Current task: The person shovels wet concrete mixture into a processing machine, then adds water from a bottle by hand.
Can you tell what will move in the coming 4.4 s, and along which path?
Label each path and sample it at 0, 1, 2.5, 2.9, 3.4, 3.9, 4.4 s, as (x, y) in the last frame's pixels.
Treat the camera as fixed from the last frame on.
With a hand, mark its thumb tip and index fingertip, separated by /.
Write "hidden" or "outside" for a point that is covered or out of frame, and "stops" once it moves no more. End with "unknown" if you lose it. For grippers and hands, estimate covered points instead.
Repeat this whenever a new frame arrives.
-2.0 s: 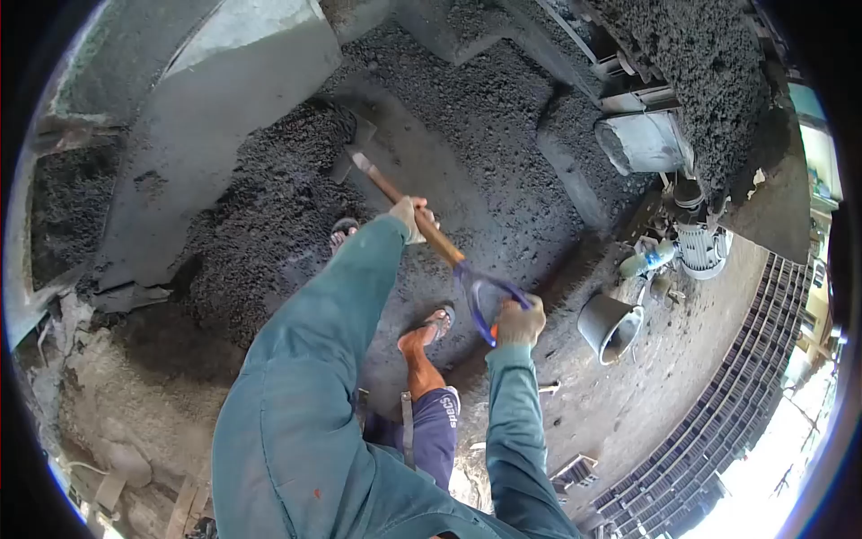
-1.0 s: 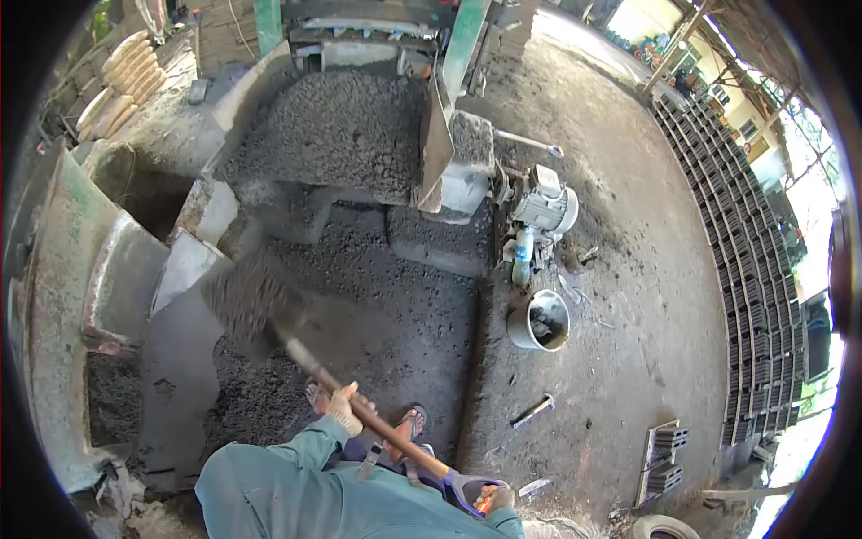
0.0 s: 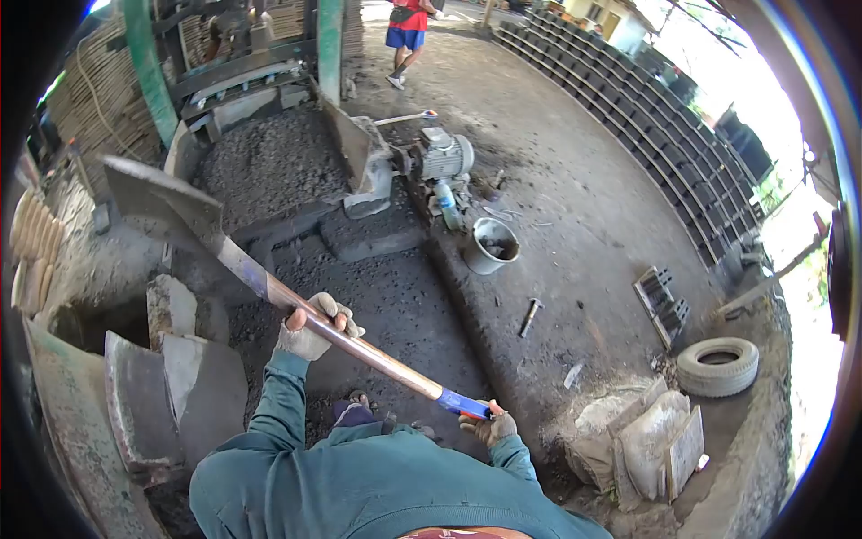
shovel with wooden shaft and blue-orange handle: (310, 319) (355, 269) (383, 238) (365, 237) (316, 184) (375, 253) (396, 303)
left hand: (298, 314)/(331, 315) (354, 237)/(354, 252) (396, 214)/(388, 227) (372, 213)/(365, 221) (318, 157)/(317, 162) (367, 224)/(366, 235) (394, 278)/(390, 280)
right hand: (491, 404)/(475, 406) (534, 411)/(527, 412) (583, 419)/(566, 427) (512, 384)/(507, 385) (416, 280)/(410, 285) (528, 404)/(523, 406) (553, 479)/(550, 478)

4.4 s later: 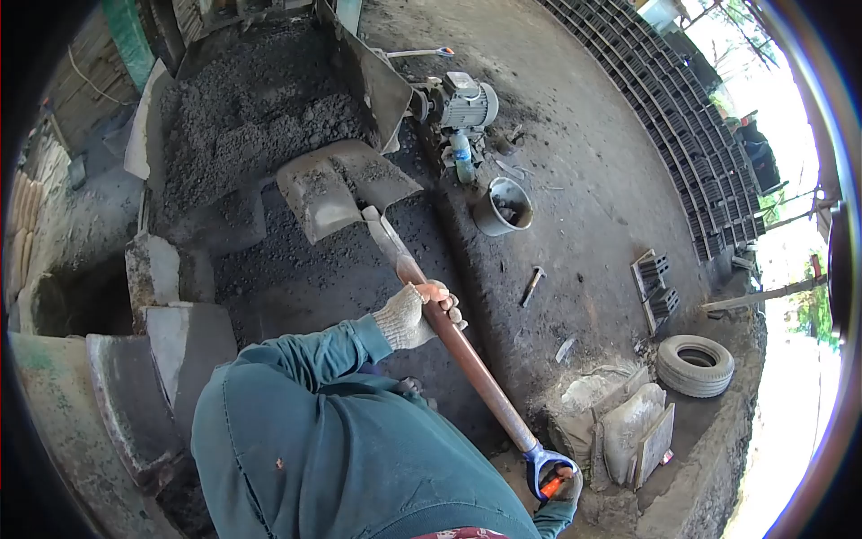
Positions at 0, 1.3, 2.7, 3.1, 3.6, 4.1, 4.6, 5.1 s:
shovel with wooden shaft and blue-orange handle: (428, 305) (195, 120) (409, 468) (442, 533) (446, 478) (419, 485) (395, 473) (277, 474)
left hand: (442, 295)/(437, 296) (205, 134)/(261, 97) (389, 489)/(397, 489) outside (545, 488)/(538, 478) (507, 492)/(500, 483) (488, 505)/(486, 491) outside

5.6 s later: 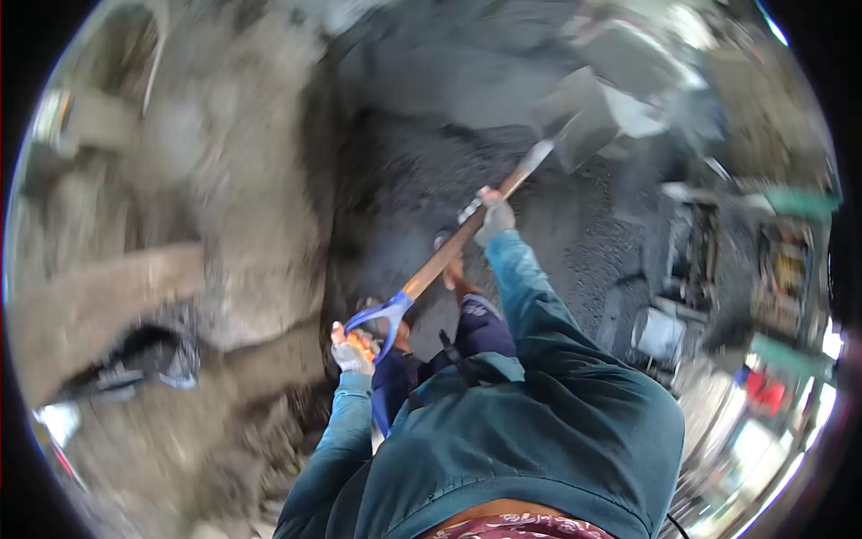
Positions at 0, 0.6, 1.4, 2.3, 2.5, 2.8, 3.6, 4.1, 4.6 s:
shovel with wooden shaft and blue-orange handle: (478, 220) (361, 254) (524, 249) (401, 302) (372, 331) (398, 257) (691, 204) (739, 268) (676, 180)
left hand: (331, 324)/(356, 338) (333, 349)/(351, 350) (385, 294)/(401, 311) (311, 420)/(332, 430) (323, 455)/(346, 451) (349, 339)/(367, 344) (573, 157)/(563, 190) (646, 284)/(654, 264) (456, 219)/(445, 217)
right hand: (485, 190)/(482, 194) (352, 232)/(355, 236) (541, 232)/(538, 232) (386, 303)/(387, 303) (360, 330)/(362, 331) (393, 233)/(395, 235) (693, 190)/(690, 189) (747, 257)/(744, 255) (661, 202)/(663, 195)

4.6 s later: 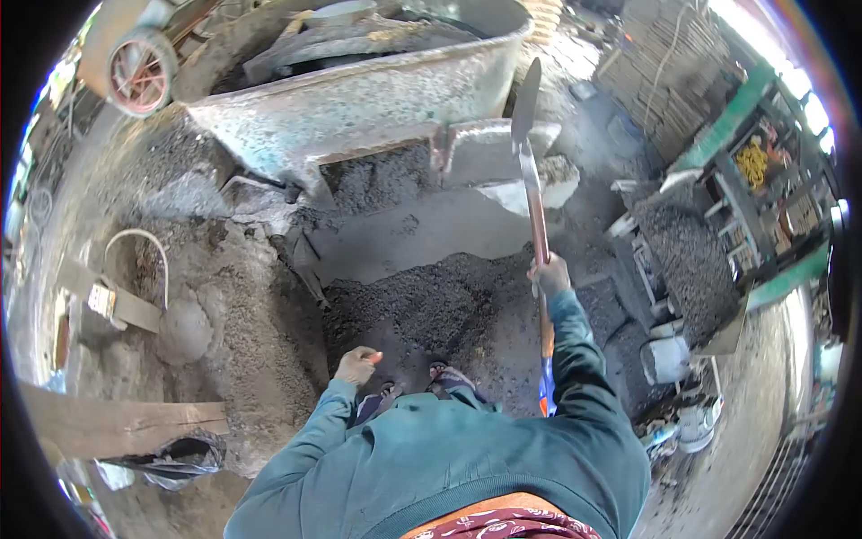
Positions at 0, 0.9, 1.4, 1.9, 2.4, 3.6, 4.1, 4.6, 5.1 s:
shovel with wooden shaft and blue-orange handle: (540, 243) (422, 347) (481, 391) (421, 274) (432, 343) (737, 342) (698, 304) (604, 399) (608, 417)
left hand: (378, 356)/(374, 357) (405, 309)/(407, 323) (504, 391)/(503, 399) (425, 240)/(422, 244) (437, 323)/(437, 324) (748, 313)/(740, 318) (717, 283)/(710, 288) (621, 386)/(615, 392) (592, 421)/(590, 419)
right hand: (534, 270)/(535, 262) (551, 447)/(563, 432) (527, 508)/(537, 506) (484, 400)/(482, 403) (503, 466)/(503, 468) (683, 441)/(690, 447) (617, 415)/(622, 417) (541, 517)/(545, 517) (578, 469)/(575, 470)

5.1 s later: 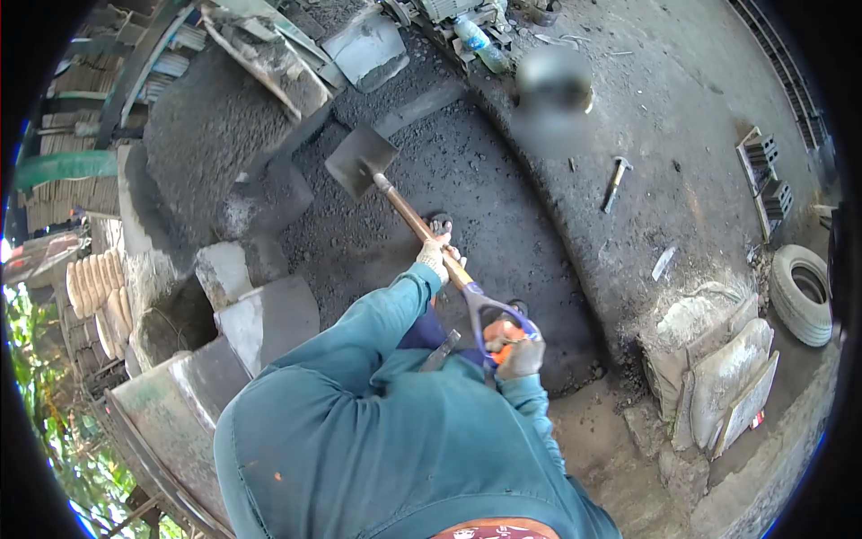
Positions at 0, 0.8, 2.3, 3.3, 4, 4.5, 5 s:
shovel with wooden shaft and blue-orange handle: (431, 239) (399, 132) (425, 254) (343, 360) (398, 370) (373, 348) (250, 263)
left hand: (447, 234)/(444, 243) (410, 137)/(411, 143) (434, 242)/(436, 250) (307, 342)/(320, 353) (368, 390)/(375, 394) (332, 417)/(346, 420) (229, 248)/(229, 253)
right hand: (505, 325)/(508, 323) (443, 172)/(456, 161) (521, 310)/(535, 291) (517, 366)/(525, 353) (557, 397)/(551, 395) (590, 426)/(586, 430) (492, 473)/(494, 473)

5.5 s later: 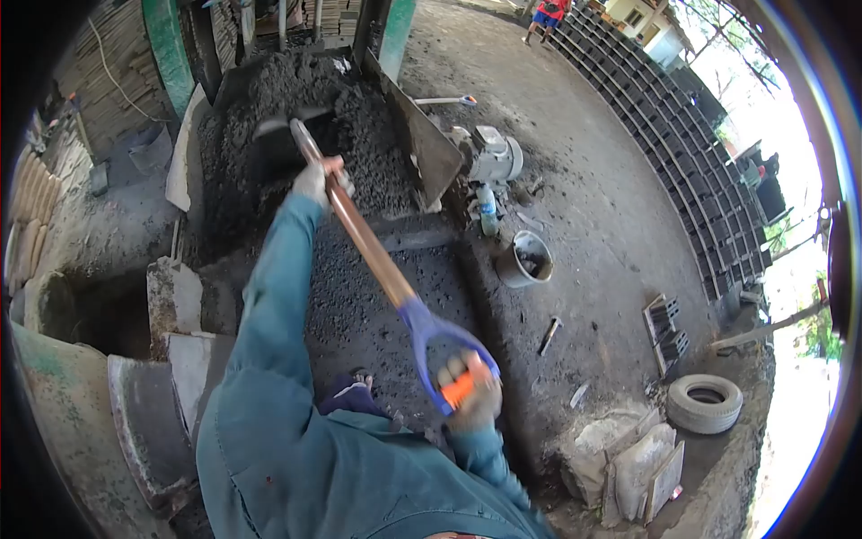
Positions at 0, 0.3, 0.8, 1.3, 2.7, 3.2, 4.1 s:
shovel with wooden shaft and blue-orange handle: (354, 224) (414, 277) (482, 353) (460, 324) (461, 321) (495, 276) (389, 203)
left hand: (337, 158)/(336, 169) (384, 195)/(380, 195) (482, 311)/(472, 312) (457, 286)/(452, 288) (468, 292)/(463, 294) (446, 225)/(488, 249) (356, 160)/(358, 169)
right hand: (472, 355)/(466, 362) (559, 425)/(545, 411) (578, 470)/(567, 468) (552, 446)/(544, 442) (573, 474)/(570, 472) (727, 427)/(730, 417) (566, 297)/(565, 298)

